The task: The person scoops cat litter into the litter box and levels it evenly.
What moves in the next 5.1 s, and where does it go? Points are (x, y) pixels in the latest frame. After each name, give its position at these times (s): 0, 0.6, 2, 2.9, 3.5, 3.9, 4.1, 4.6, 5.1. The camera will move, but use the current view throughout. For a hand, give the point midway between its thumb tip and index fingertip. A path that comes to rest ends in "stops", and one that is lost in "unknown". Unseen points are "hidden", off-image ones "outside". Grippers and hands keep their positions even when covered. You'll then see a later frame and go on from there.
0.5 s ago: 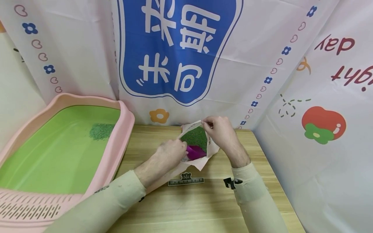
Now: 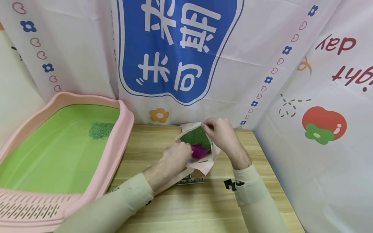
purple plastic scoop: (198, 151) (198, 147) (195, 142) (190, 140) (188, 141) (187, 140) (187, 138) (184, 136) (178, 134)
left hand: (179, 158) (182, 150) (182, 147) (173, 146) (164, 146) (162, 144) (161, 142) (157, 138) (149, 135)

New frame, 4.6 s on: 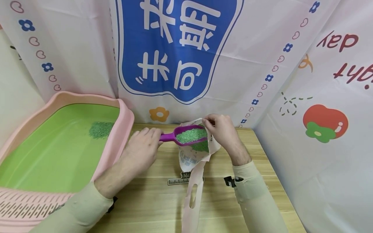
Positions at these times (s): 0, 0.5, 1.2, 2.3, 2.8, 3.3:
purple plastic scoop: (184, 135) (178, 133) (170, 127) (133, 102) (116, 98) (97, 98)
left hand: (156, 137) (149, 134) (140, 128) (102, 107) (84, 104) (68, 102)

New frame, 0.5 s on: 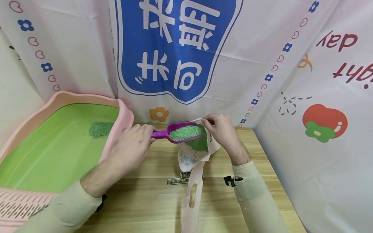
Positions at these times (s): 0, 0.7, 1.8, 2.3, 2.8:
purple plastic scoop: (177, 133) (169, 127) (132, 102) (115, 98) (96, 98)
left hand: (149, 134) (140, 128) (102, 107) (83, 104) (68, 102)

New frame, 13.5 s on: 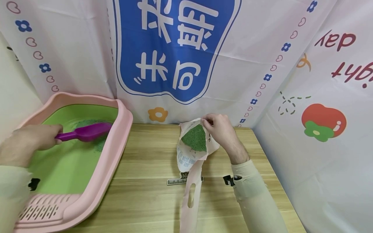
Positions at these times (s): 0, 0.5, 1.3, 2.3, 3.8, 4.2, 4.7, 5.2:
purple plastic scoop: hidden hidden (81, 116) (102, 100) (153, 118) (160, 125) (162, 127) (160, 132)

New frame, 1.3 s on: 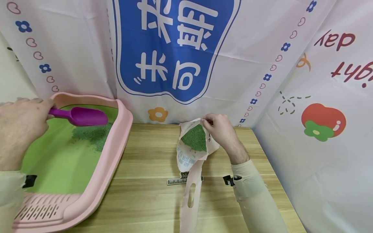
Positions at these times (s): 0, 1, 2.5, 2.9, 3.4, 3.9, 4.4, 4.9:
purple plastic scoop: (81, 116) (102, 100) (153, 118) (160, 125) (162, 128) (159, 132) stops
left hand: (43, 114) (65, 99) (126, 117) (136, 123) (139, 130) (140, 134) (142, 142) (146, 146)

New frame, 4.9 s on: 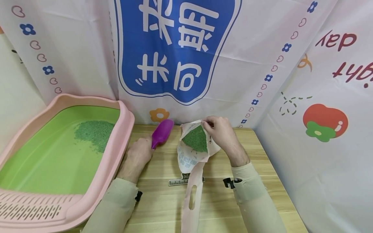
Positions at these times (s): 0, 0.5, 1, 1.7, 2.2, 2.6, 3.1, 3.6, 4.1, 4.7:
purple plastic scoop: (161, 134) (169, 127) stops
pale pink cat litter bag: (196, 145) (196, 145) (196, 145) (198, 145) (200, 142) (199, 140) (198, 137) (200, 134) (199, 139) (198, 138)
left hand: (147, 147) (169, 140) (176, 143) (171, 135) (170, 132) (168, 128) (168, 127) (162, 122) (160, 120) (159, 124)
right hand: (197, 122) (196, 123) (197, 123) (200, 126) (210, 130) (217, 146) (220, 143) (236, 130) stops

